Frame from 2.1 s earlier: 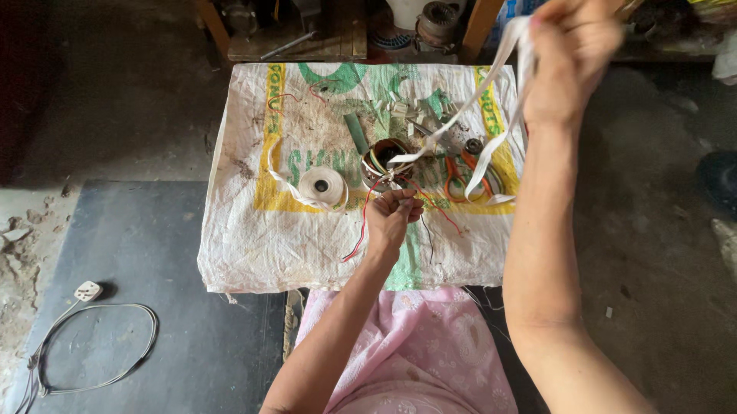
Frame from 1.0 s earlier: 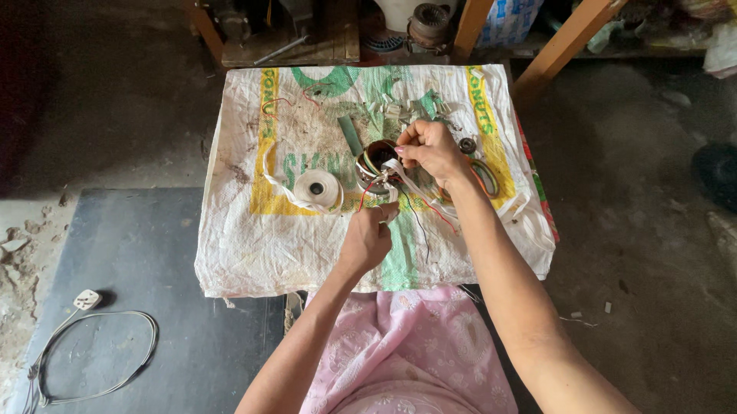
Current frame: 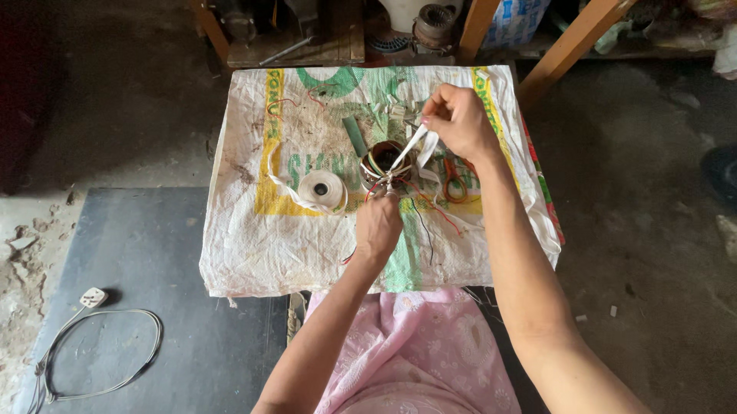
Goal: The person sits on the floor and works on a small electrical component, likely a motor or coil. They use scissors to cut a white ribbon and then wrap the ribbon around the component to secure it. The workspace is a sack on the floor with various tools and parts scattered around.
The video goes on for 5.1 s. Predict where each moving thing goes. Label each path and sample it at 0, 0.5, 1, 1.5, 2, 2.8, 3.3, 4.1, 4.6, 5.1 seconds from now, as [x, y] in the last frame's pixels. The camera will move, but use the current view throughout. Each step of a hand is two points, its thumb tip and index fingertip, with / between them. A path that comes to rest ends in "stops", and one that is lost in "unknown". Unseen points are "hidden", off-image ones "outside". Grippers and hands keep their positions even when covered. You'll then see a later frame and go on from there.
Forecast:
white cloth ribbon strip: [419, 137] [405, 162] [411, 163] [419, 171] [415, 168] [406, 163] [406, 161] [422, 173] [406, 164] [406, 174]
left hand: [390, 205]/[394, 203] [395, 203]/[402, 192] [393, 203]/[400, 190] [403, 192]/[408, 195] [402, 198]/[408, 194] [395, 204]/[398, 203] [393, 211]/[391, 205] [386, 178]/[392, 168] [392, 176]/[387, 164] [393, 180]/[395, 171]
right hand: [424, 121]/[427, 115] [407, 190]/[412, 184] [406, 202]/[410, 192] [409, 207]/[406, 203] [409, 191]/[408, 202] [406, 175]/[409, 182] [406, 161]/[405, 167] [414, 143]/[413, 145] [407, 161]/[415, 161] [389, 142]/[395, 144]

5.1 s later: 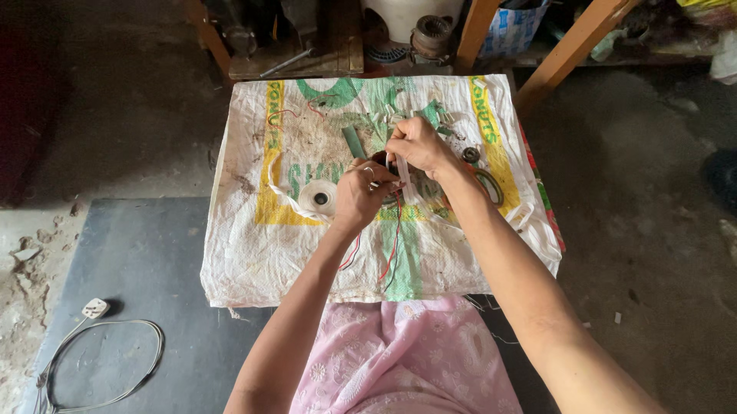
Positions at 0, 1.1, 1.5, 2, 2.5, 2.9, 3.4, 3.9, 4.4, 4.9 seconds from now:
white cloth ribbon strip: [404, 179] [387, 191] [386, 184] [361, 196] [384, 243] [423, 244] [422, 205] [471, 212] [430, 221] [431, 219]
left hand: [392, 185]/[393, 176] [382, 175]/[383, 170] [389, 170]/[385, 166] [346, 195]/[344, 207] [379, 172]/[365, 187] [383, 165]/[374, 175] [384, 164]/[385, 169] [379, 163]/[380, 169] [385, 176]/[389, 183] [388, 180]/[382, 177]
right hand: [388, 149]/[393, 150] [394, 187]/[391, 174] [396, 178]/[391, 173] [392, 177]/[395, 177] [392, 176]/[396, 175] [394, 176]/[397, 178] [395, 178]/[396, 176] [390, 177]/[389, 176] [385, 175]/[385, 171] [381, 175]/[379, 170]

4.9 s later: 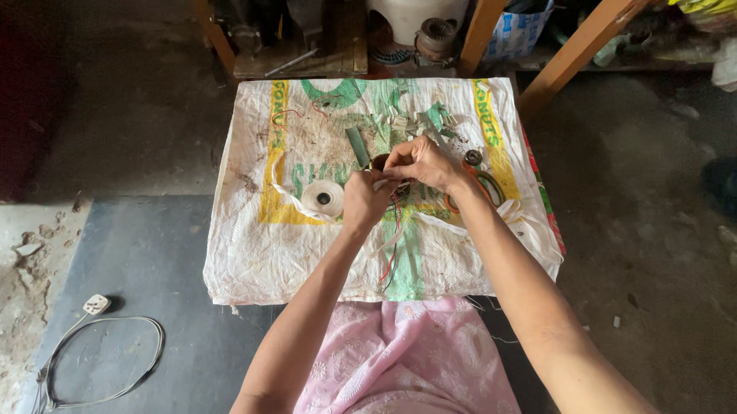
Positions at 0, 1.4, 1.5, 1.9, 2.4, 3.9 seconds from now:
white cloth ribbon strip: [435, 222] [434, 217] [435, 218] [436, 219] [432, 217] [393, 179]
right hand: [387, 177]/[385, 172] [402, 179]/[394, 173] [401, 178]/[393, 171] [399, 177]/[391, 159] [401, 174]/[399, 163] [400, 168]/[402, 174]

